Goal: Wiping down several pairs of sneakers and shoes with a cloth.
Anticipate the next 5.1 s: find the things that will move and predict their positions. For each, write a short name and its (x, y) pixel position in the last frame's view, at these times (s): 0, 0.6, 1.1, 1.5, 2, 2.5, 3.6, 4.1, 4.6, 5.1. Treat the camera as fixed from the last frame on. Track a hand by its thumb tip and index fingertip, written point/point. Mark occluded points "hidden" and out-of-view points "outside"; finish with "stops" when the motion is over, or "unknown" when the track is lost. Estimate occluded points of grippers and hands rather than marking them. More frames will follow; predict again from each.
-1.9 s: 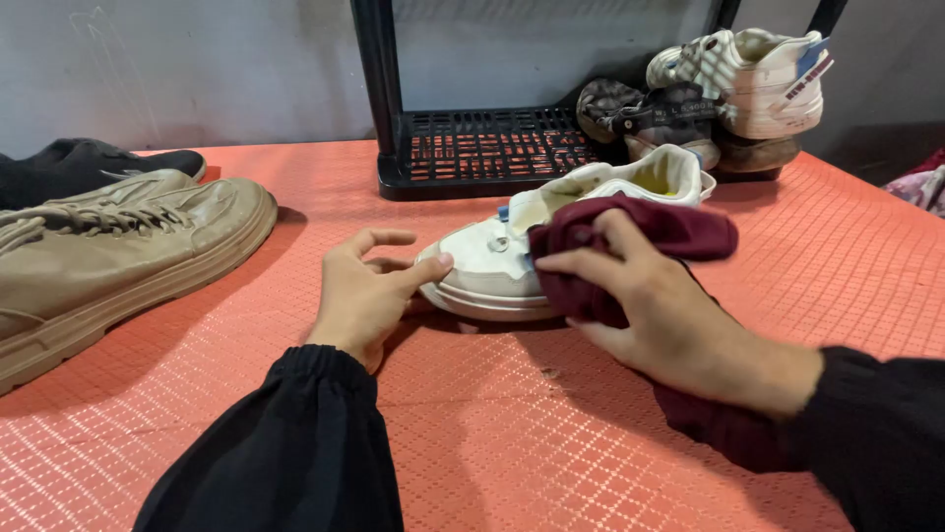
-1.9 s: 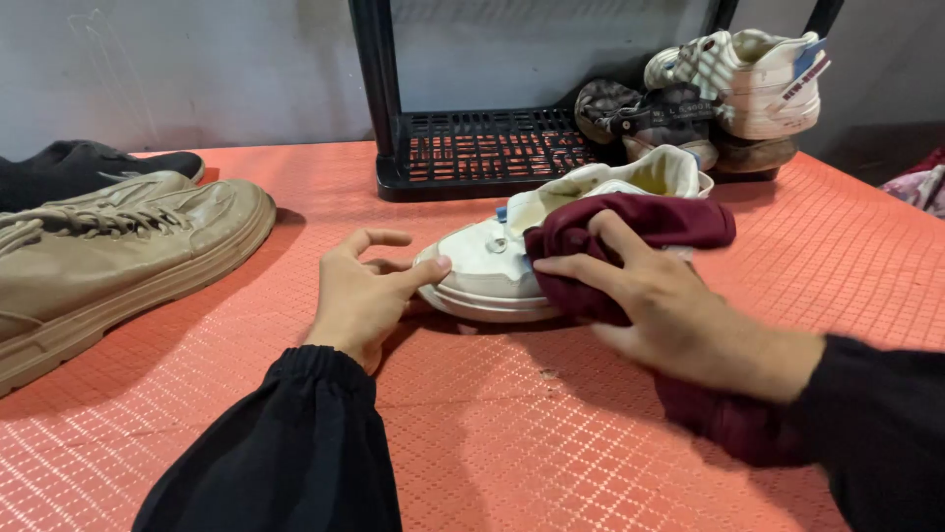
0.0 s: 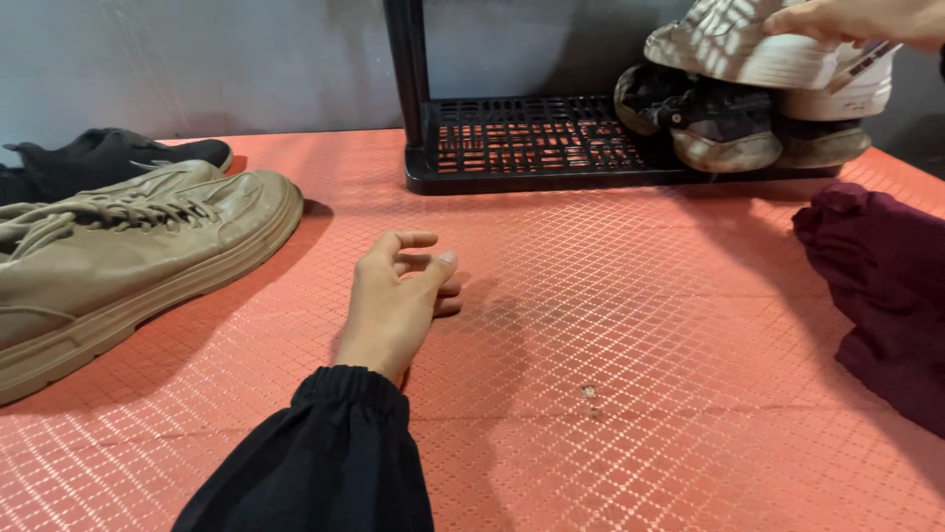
maroon cloth: (883, 288) (883, 288) (883, 288) (883, 288) (883, 288) (924, 349) (654, 336) (673, 268) (660, 318) (675, 318)
beige lace-up shoe: (133, 269) (133, 269) (133, 269) (133, 269) (156, 286) (338, 319) (532, 276) (542, 283) (529, 255) (566, 290)
left hand: (447, 255)/(436, 242) (458, 260)/(444, 247) (283, 241)/(274, 228) unknown

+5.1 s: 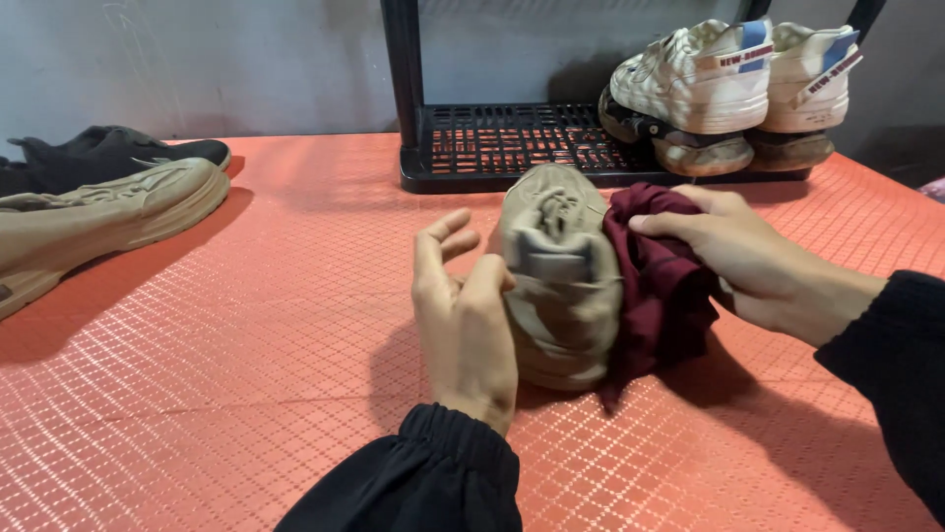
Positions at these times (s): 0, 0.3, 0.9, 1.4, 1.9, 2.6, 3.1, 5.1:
maroon cloth: (657, 284) (648, 246) (732, 251) (701, 234) (711, 276) (729, 285) stops
beige lace-up shoe: (558, 273) (565, 290) (590, 269) (544, 220) (548, 224) (582, 200) (604, 128) (575, 134)
left hand: (499, 262)/(476, 217) (521, 247)/(497, 230) (537, 246)/(498, 223) (430, 232)/(399, 202) (428, 232)/(394, 216) (388, 224)/(356, 216) (389, 229)/(373, 220) unknown
right hand: (635, 225)/(618, 212) (614, 221)/(589, 202) (685, 282)/(651, 222) (682, 213)/(690, 176) (699, 219)/(707, 219) (722, 193)/(703, 164) (641, 135)/(646, 119) (715, 244)/(719, 230)

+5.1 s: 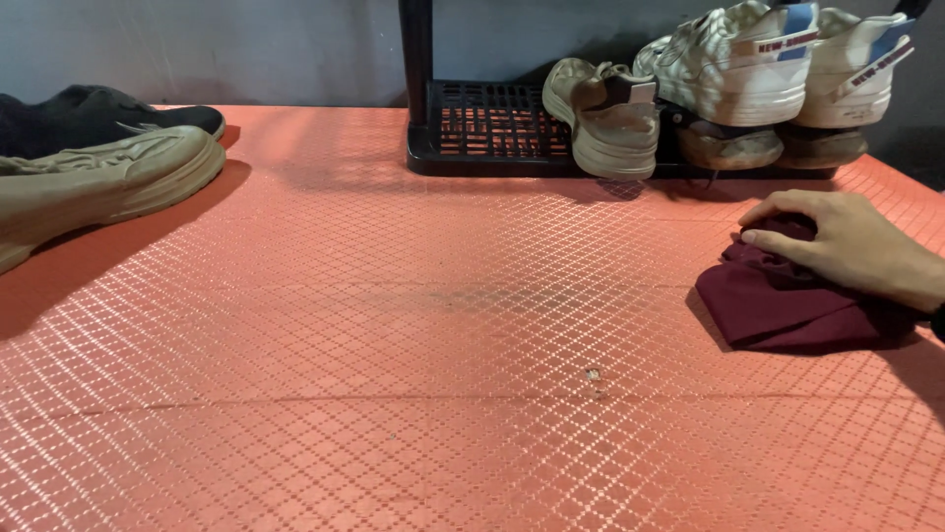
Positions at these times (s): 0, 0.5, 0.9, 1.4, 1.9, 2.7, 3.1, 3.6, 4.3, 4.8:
maroon cloth: (790, 296) (790, 296) (790, 296) (790, 296) (628, 165) (575, 219) (757, 225) (711, 248) (633, 241) (762, 214)
beige lace-up shoe: (89, 186) (231, 210) (318, 225) (405, 239) (508, 248) (588, 285) (585, 277) (529, 276) (528, 267) (555, 240)
right hand: (742, 241)/(746, 226) (742, 241)/(746, 227) (741, 242)/(746, 228) (762, 239)/(781, 212) (649, 149)/(642, 108) (601, 210)/(573, 187) (745, 224)/(715, 206) (679, 227)/(644, 204) (601, 268)/(575, 187) (689, 206)/(638, 172)

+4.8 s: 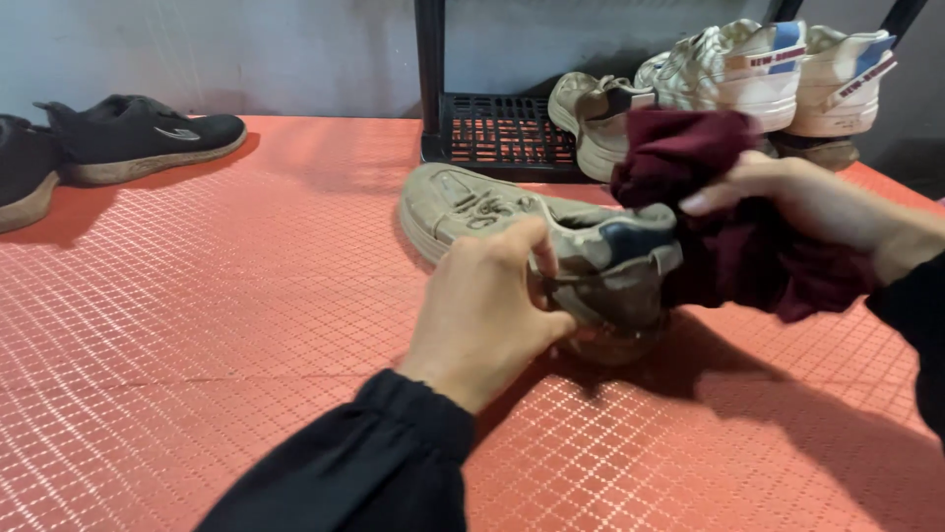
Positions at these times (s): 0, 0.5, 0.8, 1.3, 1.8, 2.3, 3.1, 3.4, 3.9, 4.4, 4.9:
maroon cloth: (731, 214) (730, 229) (643, 189) (762, 284) (790, 294) stops
beige lace-up shoe: (554, 244) (536, 260) (516, 244) (512, 236) (519, 240) (466, 240) (480, 234) (501, 237) (571, 149) (533, 155) (516, 157)
left hand: (558, 313)/(540, 276) (393, 218)/(363, 199) (384, 226)/(366, 217) (371, 229)/(356, 212) (366, 233)/(359, 213) (310, 238)/(289, 230) (330, 215)/(323, 204) (358, 211)/(345, 187) (362, 212)/(340, 193) (376, 216)/(358, 195) (382, 223)/(367, 206)
right hand: (682, 213)/(634, 181) (665, 237)/(648, 181) (621, 231)/(631, 158) (735, 237)/(715, 203) (677, 229)/(635, 159) (624, 231)/(617, 217) (634, 261)/(627, 135) (635, 274)/(628, 201) (668, 232)/(701, 147) (579, 201)/(578, 135) (588, 223)/(523, 226)

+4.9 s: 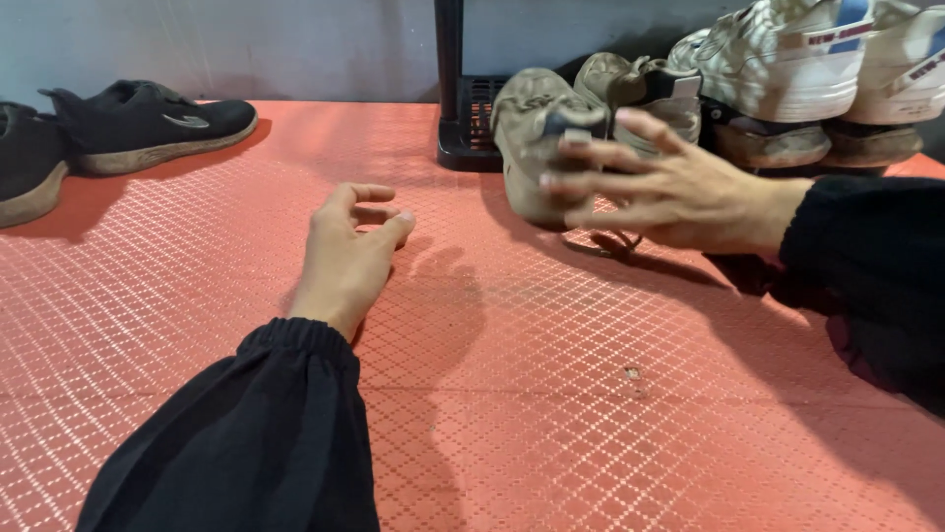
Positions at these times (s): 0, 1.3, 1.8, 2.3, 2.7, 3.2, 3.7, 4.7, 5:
maroon cloth: (842, 332) (842, 332) (842, 332) (842, 332) (842, 332) (867, 327) (795, 328) (828, 365) (854, 423)
beige lace-up shoe: (546, 145) (554, 120) stops
black velcro shoe: (152, 127) (152, 127) (152, 127) (300, 193) (362, 222) (601, 270) (596, 264) (619, 277) (634, 268)
right hand: (627, 218)/(556, 220) (789, 232)/(785, 214) (794, 241)/(788, 222) (788, 240)/(786, 223) (799, 242)/(797, 221) (782, 250)/(814, 233) (746, 277)/(712, 243) (717, 255)/(709, 234) (737, 283)/(732, 289)

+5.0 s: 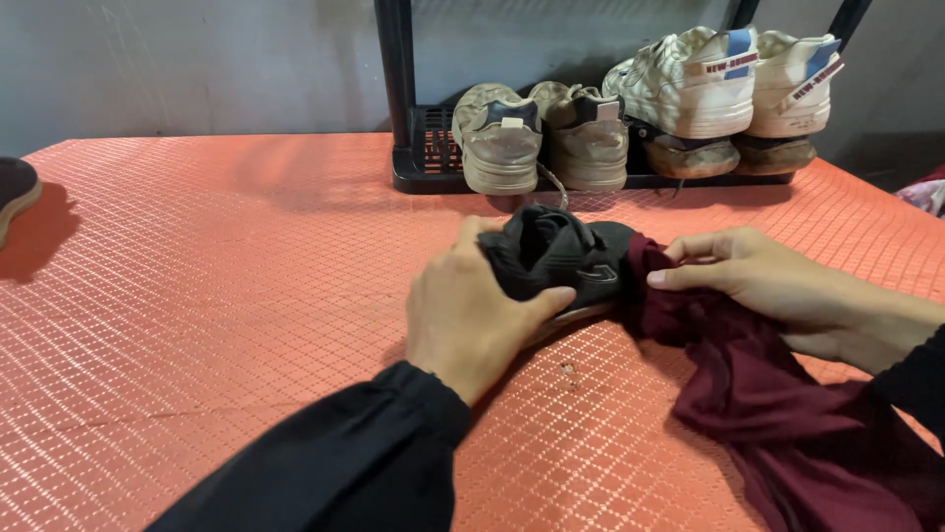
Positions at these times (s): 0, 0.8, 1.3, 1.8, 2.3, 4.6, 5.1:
maroon cloth: (760, 392) (782, 406) (781, 390) (802, 366) stops
black velcro shoe: (558, 269) (616, 277) (587, 261) (577, 262) (641, 200) (571, 69) (571, 69)
black velcro shoe: (15, 189) (15, 189) (15, 189) (15, 189) (15, 189) (15, 189) (237, 287)
left hand: (567, 294)/(501, 236) (522, 265)/(520, 238) (506, 276)/(486, 251) (484, 275)/(480, 263) (466, 247)/(448, 224) unknown
right hand: (657, 276)/(654, 283) (675, 302)/(645, 242) (690, 237)/(691, 220) (721, 250)/(701, 191) (764, 194)/(738, 174) (708, 277)/(704, 258) (705, 283)/(703, 265)

